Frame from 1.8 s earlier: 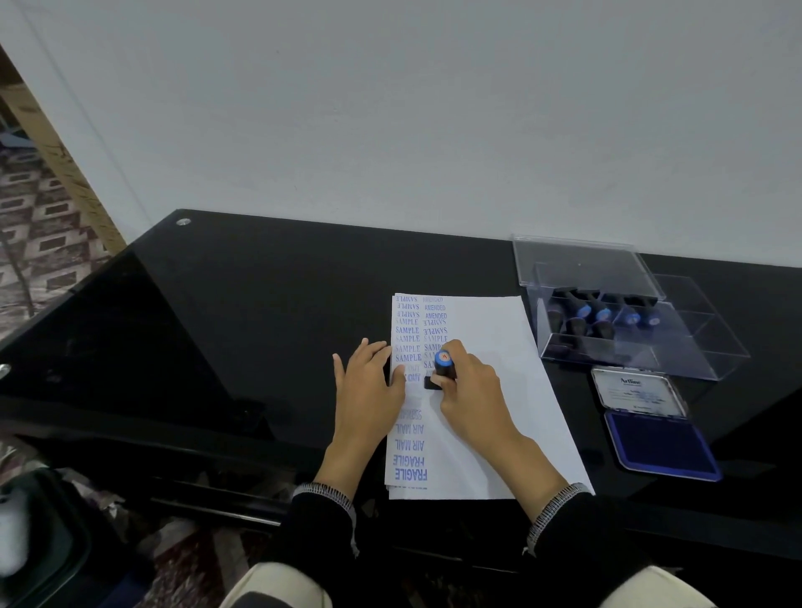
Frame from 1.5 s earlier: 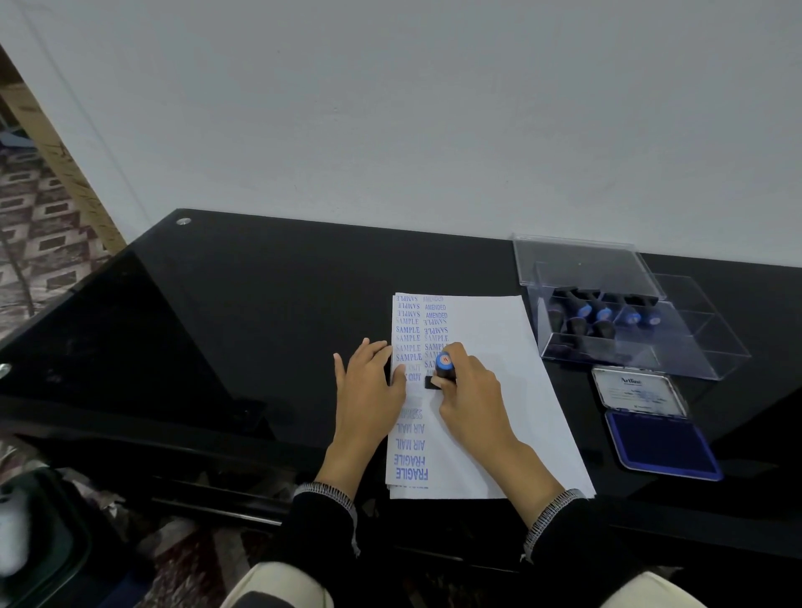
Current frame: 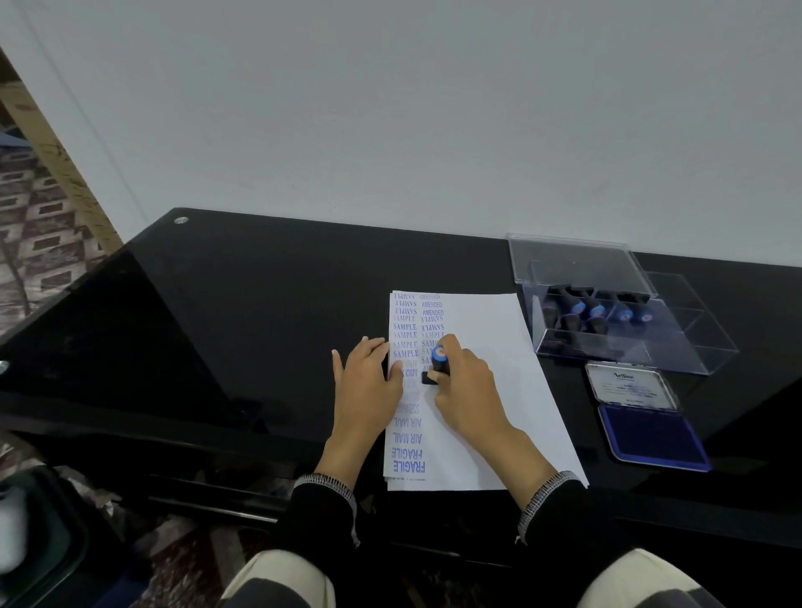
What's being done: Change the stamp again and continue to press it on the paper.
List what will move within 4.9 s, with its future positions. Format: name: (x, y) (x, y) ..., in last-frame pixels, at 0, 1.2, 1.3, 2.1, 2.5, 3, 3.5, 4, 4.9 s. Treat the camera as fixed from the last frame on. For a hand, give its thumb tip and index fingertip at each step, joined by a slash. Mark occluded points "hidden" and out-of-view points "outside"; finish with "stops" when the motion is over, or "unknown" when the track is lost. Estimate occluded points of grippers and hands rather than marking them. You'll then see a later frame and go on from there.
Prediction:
black rubber stamp with blue cap: (437, 365) (498, 339) (513, 342) (609, 294) (576, 268) (547, 287) (544, 293) stops
black rubber stamp with blue cap: (571, 302) (571, 302) (571, 302) hidden hidden hidden (573, 306) (592, 300) (694, 397)
left hand: (396, 356)/(390, 336) (396, 356)/(388, 340) (396, 357)/(389, 342) (398, 358)/(393, 351) (399, 357)/(394, 349) (400, 356)/(393, 347) (399, 356)/(393, 347) (399, 358)/(392, 345) (648, 469)/(606, 387)
right hand: (438, 373)/(438, 355) (485, 340)/(490, 338) (502, 342)/(504, 339) (600, 293)/(610, 281) (574, 263)/(582, 248) (553, 287)/(546, 288) (572, 294)/(587, 287) (587, 295)/(590, 300) (676, 377)/(694, 405)

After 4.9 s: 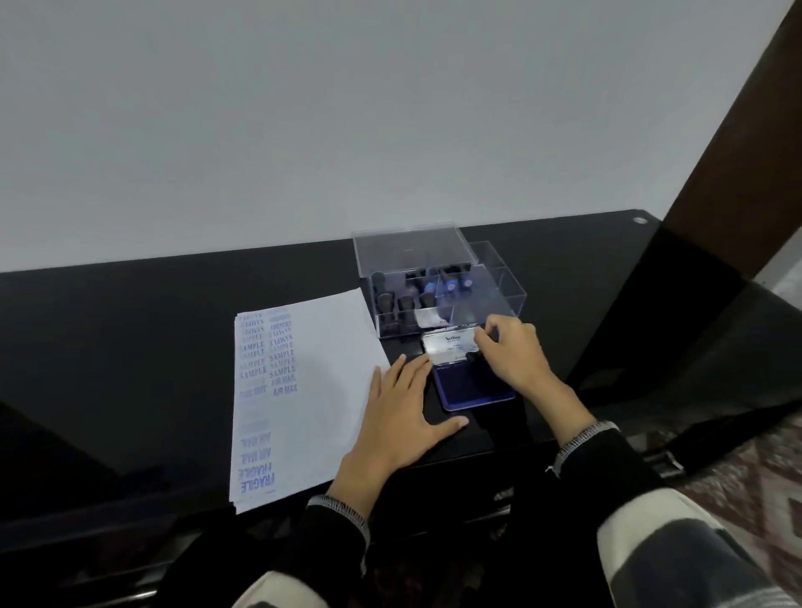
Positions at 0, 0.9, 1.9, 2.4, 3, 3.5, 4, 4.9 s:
black rubber stamp with blue cap: (491, 342) hidden (471, 353) (471, 353) (462, 367) (454, 371) (452, 371) (447, 373)
left hand: (465, 412)/(431, 353) (458, 402)/(430, 354) (255, 375)/(256, 358) (258, 375)/(251, 360) stops
right hand: (478, 329)/(491, 349) (473, 344)/(473, 351) (474, 338)/(478, 346) (473, 338)/(479, 350) (461, 369)/(454, 364) (451, 383)/(451, 370) (463, 380)/(451, 374) (457, 377)/(449, 371)

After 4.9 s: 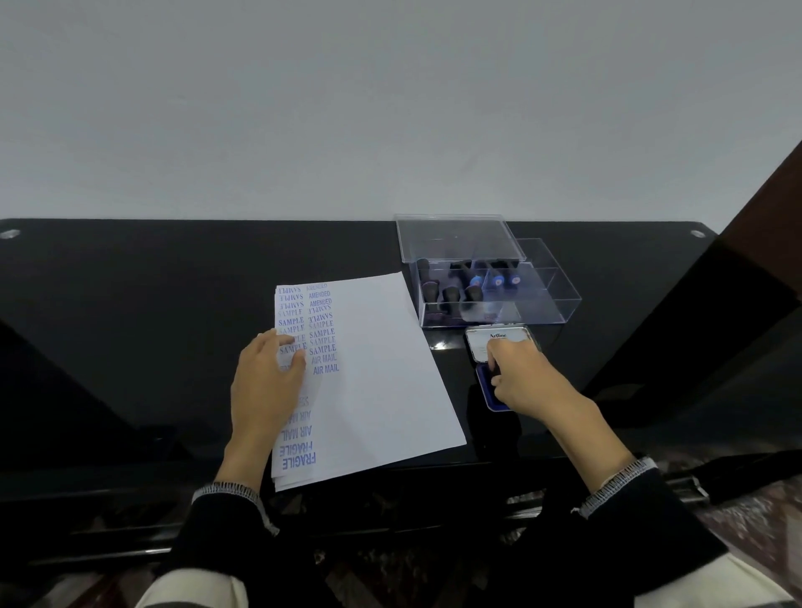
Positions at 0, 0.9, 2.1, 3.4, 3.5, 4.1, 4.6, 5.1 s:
black rubber stamp with blue cap: (495, 371) (338, 354) (323, 365) (324, 363) (324, 364) (325, 366) (324, 366) (353, 347)
left hand: (300, 348)/(290, 337) (292, 352)/(301, 342) (309, 370)/(295, 340) (279, 355)/(269, 337) stops
right hand: (504, 377)/(497, 370) (324, 351)/(342, 355) (308, 367)/(328, 364) (306, 364)/(320, 360) (305, 364)/(321, 361) (307, 368)/(323, 365) (307, 368)/(322, 365) (340, 337)/(354, 354)

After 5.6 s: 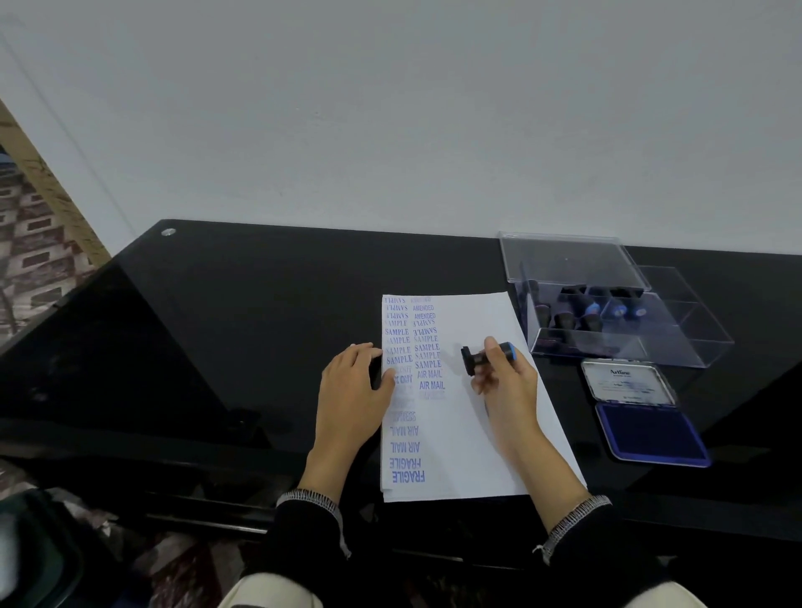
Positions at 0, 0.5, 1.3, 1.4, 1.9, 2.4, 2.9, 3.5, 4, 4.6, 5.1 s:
black rubber stamp with blue cap: (486, 357) (612, 371) (692, 420) (693, 423) (687, 423) (686, 422) (684, 421) (693, 414) (652, 410) (650, 411) (650, 417)
left hand: (390, 366)/(381, 347) (419, 371)/(422, 363) (637, 452)/(609, 385) (639, 452)/(607, 386) (484, 356)/(485, 346) (403, 357)/(398, 337) (403, 358)/(395, 341) (392, 355)/(394, 333) (391, 357)/(393, 336) stops
right hand: (487, 338)/(482, 356) (626, 360)/(616, 362) (677, 404)/(696, 423) (682, 409)/(695, 424) (677, 427)/(690, 432) (679, 422)/(691, 431) (678, 420)/(688, 434) (682, 408)/(699, 428) (649, 419)/(647, 412) (648, 422)/(643, 414) (656, 438)/(643, 421)

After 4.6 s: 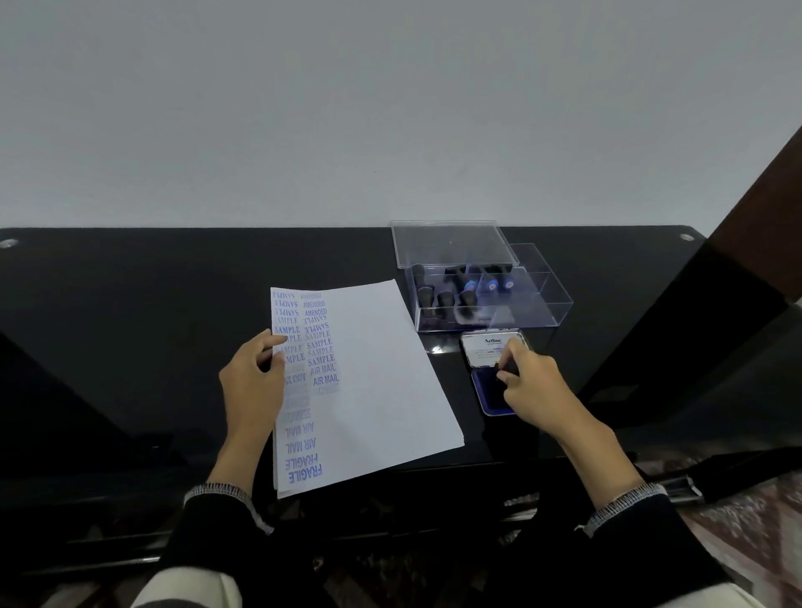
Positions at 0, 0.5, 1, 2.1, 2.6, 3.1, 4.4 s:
black rubber stamp with blue cap: (509, 369) (509, 374) (505, 368) (331, 384) stops
left hand: (279, 352)/(283, 337) (280, 354)/(283, 338) (280, 353)/(284, 340) (291, 389)/(294, 376) (305, 391)/(292, 376) (279, 378)/(278, 368) (272, 377)/(264, 359)
right hand: (509, 379)/(503, 372) (514, 391)/(503, 378) (508, 378)/(500, 375) (316, 385)/(331, 383) (315, 389)/(332, 386) stops

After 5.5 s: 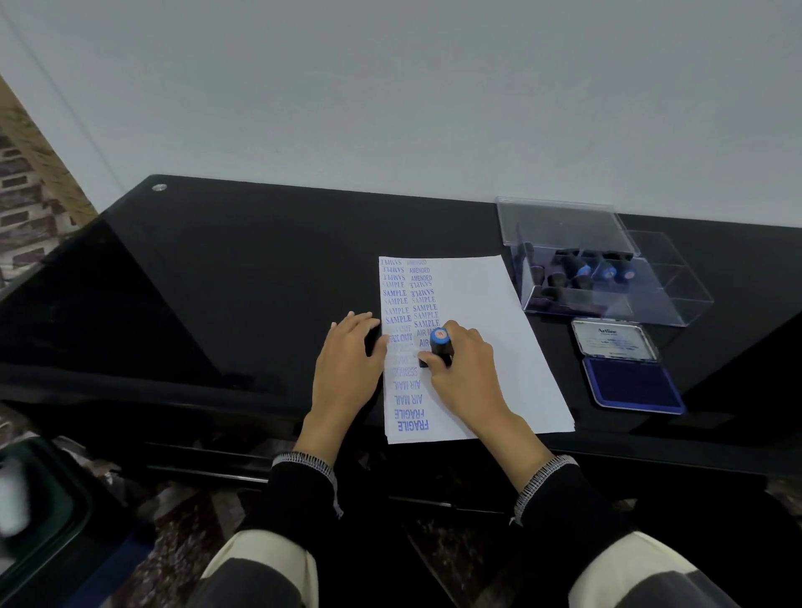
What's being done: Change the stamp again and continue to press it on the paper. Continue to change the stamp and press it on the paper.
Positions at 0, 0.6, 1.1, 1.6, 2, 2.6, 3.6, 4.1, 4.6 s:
black rubber stamp with blue cap: (440, 346) (441, 347) (443, 340) (500, 318) (526, 329) (624, 348) (631, 267) (578, 234) (569, 235)
left hand: (383, 332)/(375, 314) (384, 332)/(375, 314) (385, 332)/(381, 319) (387, 331)/(382, 320) (388, 332)/(386, 320) (520, 355)/(524, 343) (495, 335)/(493, 321) stops
right hand: (422, 350)/(442, 347) (422, 350)/(440, 347) (421, 346)/(444, 347) (484, 312)/(491, 319) (511, 320)/(517, 333) (618, 340)/(621, 348) (619, 255)/(613, 259) (576, 232)/(578, 226) (558, 225)/(569, 224)

